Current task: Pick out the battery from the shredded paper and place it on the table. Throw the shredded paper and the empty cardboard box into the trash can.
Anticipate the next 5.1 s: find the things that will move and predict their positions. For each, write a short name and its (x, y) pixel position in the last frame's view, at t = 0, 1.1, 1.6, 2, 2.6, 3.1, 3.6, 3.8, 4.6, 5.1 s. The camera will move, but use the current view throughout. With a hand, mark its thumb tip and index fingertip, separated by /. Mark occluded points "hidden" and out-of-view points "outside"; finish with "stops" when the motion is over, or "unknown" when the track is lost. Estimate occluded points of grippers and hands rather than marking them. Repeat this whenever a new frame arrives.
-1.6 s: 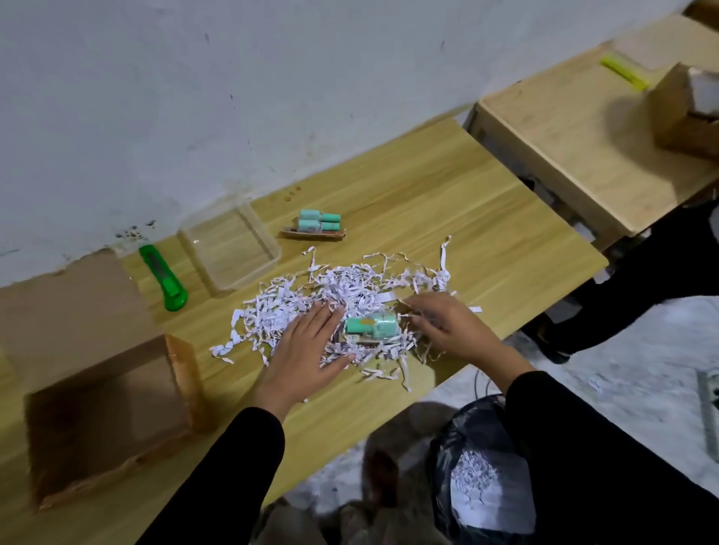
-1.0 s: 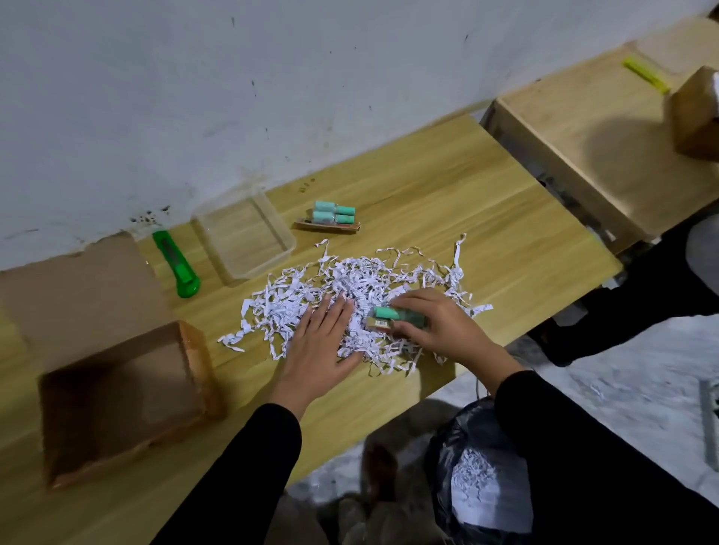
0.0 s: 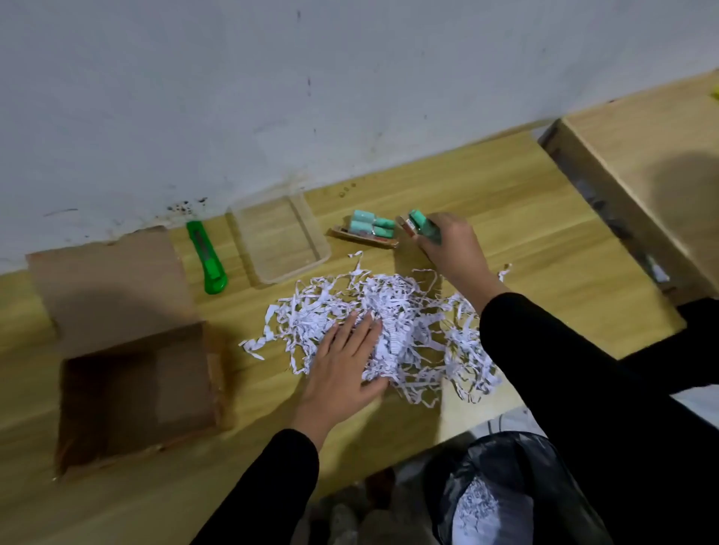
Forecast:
pile of white shredded paper: (376, 324) (376, 319) (375, 312) (376, 323) (572, 371) (535, 530) (478, 519) stops
small bunch of white paper scraps: hidden hidden hidden hidden (450, 370) (450, 370) (450, 370) (450, 370) (427, 381) (412, 345)
left hand: (389, 371)/(380, 315) (359, 363)/(323, 298) (372, 365)/(355, 293) (358, 360)/(357, 324) (604, 414)/(619, 392) outside outside (684, 525)/(682, 494) (314, 334)/(281, 324) (388, 331)/(389, 301)
right hand: (418, 239)/(426, 229) (426, 359)/(452, 294) (386, 373)/(398, 287) (387, 355)/(381, 318) (647, 445)/(657, 421) outside outside outside/(711, 516) (429, 368)/(454, 315) (400, 341)/(408, 308)

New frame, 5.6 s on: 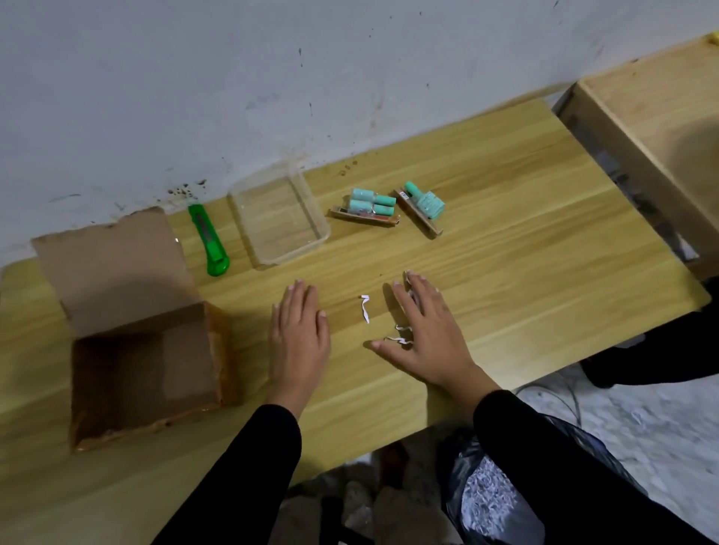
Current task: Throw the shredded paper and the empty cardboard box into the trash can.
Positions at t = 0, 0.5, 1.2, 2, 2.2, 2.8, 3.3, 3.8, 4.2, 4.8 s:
open brown cardboard box: (149, 365) (149, 365) (149, 365) (149, 365) (149, 365) (133, 371) (209, 354) (620, 488) outside outside
small bunch of white paper scraps: (401, 331) (354, 315) (548, 446) hidden hidden hidden hidden hidden hidden hidden
left hand: (320, 312)/(313, 288) (306, 316)/(295, 291) (427, 356)/(425, 325) (460, 368)/(459, 332) (392, 339)/(389, 302) (57, 398)/(38, 369) (136, 352)/(134, 311) (556, 412)/(564, 368) (598, 516)/(602, 487) (609, 492)/(604, 461)
right hand: (373, 341)/(395, 279) (345, 322)/(346, 317) (537, 442)/(536, 451) (612, 488)/(648, 471) (516, 373)/(543, 341) (192, 350)/(211, 307) (288, 339)/(300, 291) (709, 537)/outside outside outside

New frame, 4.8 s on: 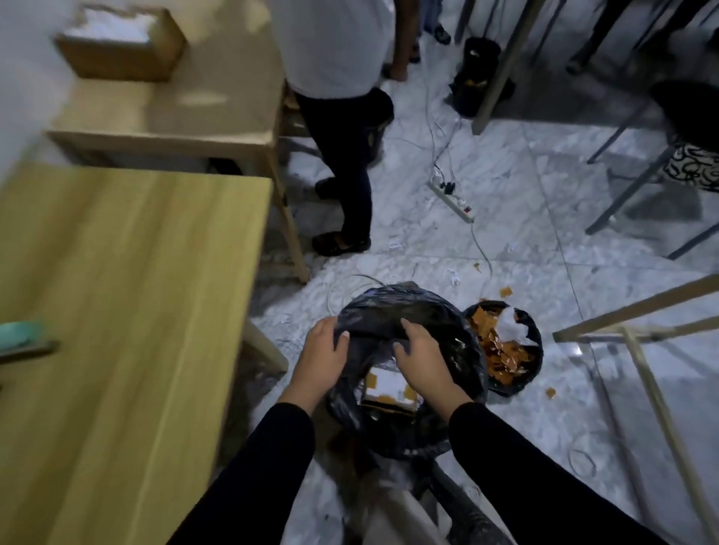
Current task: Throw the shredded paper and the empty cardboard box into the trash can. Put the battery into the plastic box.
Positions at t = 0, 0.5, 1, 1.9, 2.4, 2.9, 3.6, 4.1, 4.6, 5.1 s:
mint green battery pack on card: (20, 339) (20, 339) (20, 339) outside outside outside outside hidden hidden hidden
left hand: (346, 329)/(336, 315) outside outside outside outside outside outside outside outside outside
right hand: (395, 340)/(403, 316) (77, 384)/(87, 337) outside outside outside outside outside outside outside outside

